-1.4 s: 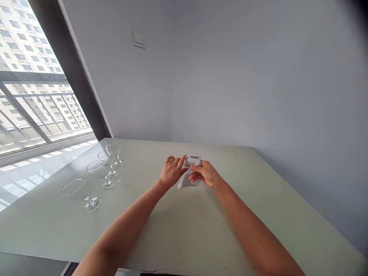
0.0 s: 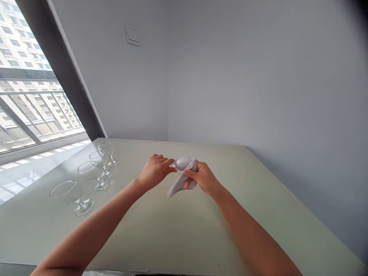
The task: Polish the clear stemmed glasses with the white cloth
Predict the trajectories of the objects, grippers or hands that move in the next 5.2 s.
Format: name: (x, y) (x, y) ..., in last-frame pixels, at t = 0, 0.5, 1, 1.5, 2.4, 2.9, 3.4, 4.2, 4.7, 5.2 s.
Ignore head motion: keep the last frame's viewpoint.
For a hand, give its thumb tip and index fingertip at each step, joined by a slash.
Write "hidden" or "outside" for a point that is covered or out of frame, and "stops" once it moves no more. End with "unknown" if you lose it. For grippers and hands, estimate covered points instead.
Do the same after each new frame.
white cloth: (184, 176) (178, 181) (179, 181) (191, 158) (181, 169) (176, 180) (174, 184) (169, 180) (168, 186) (176, 219)
clear stemmed glass: (180, 164) (177, 167) (169, 187) (177, 168) (179, 166) (173, 167) (162, 172) (157, 169) (148, 170) (145, 166)
left hand: (175, 169)/(173, 168) (170, 167)/(173, 163) (165, 188)/(162, 197) (171, 179)/(169, 185) (178, 175)/(177, 167) (170, 173)/(174, 169) (172, 176)/(169, 163) (167, 167)/(165, 164) (164, 168)/(153, 158) (161, 165)/(148, 156)
right hand: (185, 170)/(183, 170) (185, 163)/(183, 169) (191, 190)/(178, 193) (196, 172)/(187, 166) (186, 168)/(185, 172) (175, 174)/(173, 174) (174, 178)/(169, 182) (171, 186)/(167, 187) (171, 173)/(168, 174) (175, 187)/(174, 187)

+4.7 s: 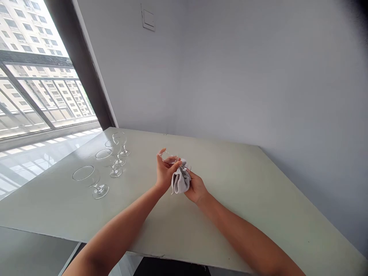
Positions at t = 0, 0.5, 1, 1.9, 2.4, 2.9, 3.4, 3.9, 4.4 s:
white cloth: (181, 179) (188, 211) (188, 211) (188, 211) (188, 211) (182, 213) (185, 212) (205, 187) (195, 151)
clear stemmed glass: (171, 162) (167, 158) (189, 163) (260, 153) stops
clear stemmed glass: (121, 143) (121, 143) (121, 143) (121, 143) (121, 143) (121, 143) (124, 145) (168, 146) (184, 159)
left hand: (180, 161)/(168, 151) (175, 158)/(162, 148) (189, 174)/(181, 157) (187, 180)/(189, 173) (181, 172)/(182, 166) (136, 148)/(129, 143) (132, 143)/(127, 144) (170, 151)/(169, 151) (186, 166)/(189, 166)
right hand: (185, 167)/(182, 167) (188, 180)/(187, 181) (192, 168)/(192, 172) (253, 158)/(254, 159) (223, 170)/(220, 169) (186, 216)/(179, 208) (191, 219)/(182, 203) (210, 168)/(207, 173) (198, 162)/(194, 157)

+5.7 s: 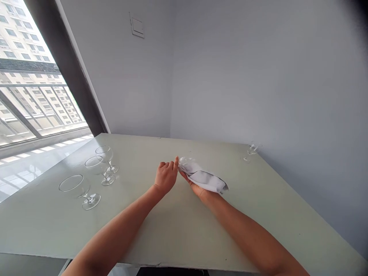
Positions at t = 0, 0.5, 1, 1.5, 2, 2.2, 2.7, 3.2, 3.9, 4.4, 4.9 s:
white cloth: (204, 179) (193, 160) (185, 170) (185, 178) (194, 186) (199, 193) (194, 198) (197, 199) (213, 161) (186, 182) (186, 184)
clear stemmed glass: (185, 164) (176, 157) (181, 162) (182, 166) (185, 182) (196, 176) (190, 191) (196, 193) (183, 178) (187, 171) (184, 166)
left hand: (172, 168)/(178, 158) (168, 163)/(170, 155) (171, 166)/(175, 159) (173, 168)/(179, 163) (181, 185)/(180, 188) (184, 177)/(187, 170) (183, 192)/(183, 194) (185, 187)/(188, 185) (177, 179)/(183, 186) (173, 167)/(182, 179) (184, 171)/(189, 172)
right hand: (193, 166)/(191, 165) (203, 156)/(207, 167) (188, 173)/(182, 163) (186, 171)/(184, 167) (196, 192)/(193, 190) (202, 177)/(202, 177) (197, 202)/(193, 198) (199, 206)/(190, 197) (219, 175)/(207, 168) (186, 200)/(175, 195) (188, 181)/(183, 176)

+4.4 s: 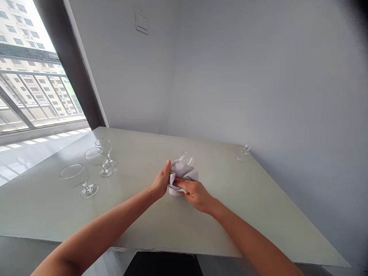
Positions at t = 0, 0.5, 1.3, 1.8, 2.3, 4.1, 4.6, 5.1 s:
white cloth: (182, 176) (182, 178) (178, 166) (169, 196) (169, 201) (169, 201) (169, 201) (175, 179)
clear stemmed glass: (183, 164) (181, 160) (156, 156) (158, 157) (185, 161) (234, 148) stops
left hand: (171, 161)/(178, 173) (180, 164)/(185, 167) (169, 160)/(169, 164) (169, 163)/(168, 163) unknown
right hand: (182, 191)/(171, 186) (184, 174)/(179, 170) (179, 170)/(178, 170) (176, 188)/(177, 182) (183, 166)/(184, 168) (213, 167)/(213, 167) (187, 172)/(189, 179) (179, 167)/(180, 167)

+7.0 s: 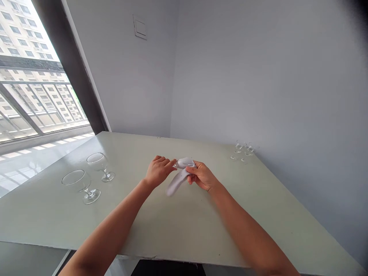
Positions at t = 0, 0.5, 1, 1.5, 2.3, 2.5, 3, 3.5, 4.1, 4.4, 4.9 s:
white cloth: (182, 172) (191, 171) (189, 176) (182, 176) (180, 170) (187, 174) (195, 158) (190, 158) (187, 166) (185, 172) (186, 168)
clear stemmed glass: (182, 163) (192, 160) (187, 166) (185, 169) (180, 179) (192, 182) (193, 161) (188, 157) (184, 155) (180, 157) (175, 156)
left hand: (175, 167)/(176, 163) (179, 167)/(181, 162) (177, 169)/(179, 170) (175, 168)/(177, 168) (175, 183)/(168, 187) (181, 183)/(177, 185) (191, 166)/(187, 157) (177, 157)/(185, 156) (182, 158)/(185, 157) (181, 158)/(183, 161) (179, 159)/(179, 161)
right hand: (186, 170)/(183, 169) (195, 165)/(192, 165) (191, 172)/(189, 173) (190, 182)/(180, 171) (186, 181)/(178, 180) (190, 169)/(186, 177) (200, 157)/(195, 157) (186, 171)/(178, 165) (192, 164)/(188, 163) (187, 173)/(187, 178) (182, 173)/(177, 173)

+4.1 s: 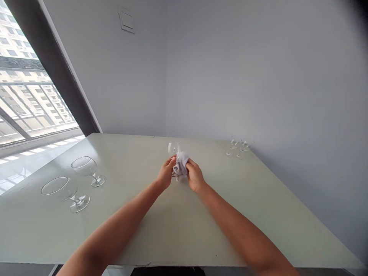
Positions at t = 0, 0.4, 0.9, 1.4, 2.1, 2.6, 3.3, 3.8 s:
white cloth: (181, 165) (180, 171) (180, 167) (178, 177) (172, 194) stops
clear stemmed glass: (174, 155) (171, 156) (166, 156) (166, 150) (181, 152) (221, 146) stops
left hand: (175, 157)/(178, 155) (174, 158)/(176, 160) (172, 158)/(172, 160) (176, 156)/(173, 156) (184, 164)/(180, 159) (177, 167)/(176, 164) (177, 170)/(176, 165) (137, 177)/(130, 169)
right hand: (185, 163)/(182, 162) (181, 172)/(181, 178) (175, 173)/(170, 173) (176, 170)/(177, 171) (180, 167)/(181, 170) (219, 154)/(217, 155) (218, 159)/(218, 157) (172, 185)/(169, 187)

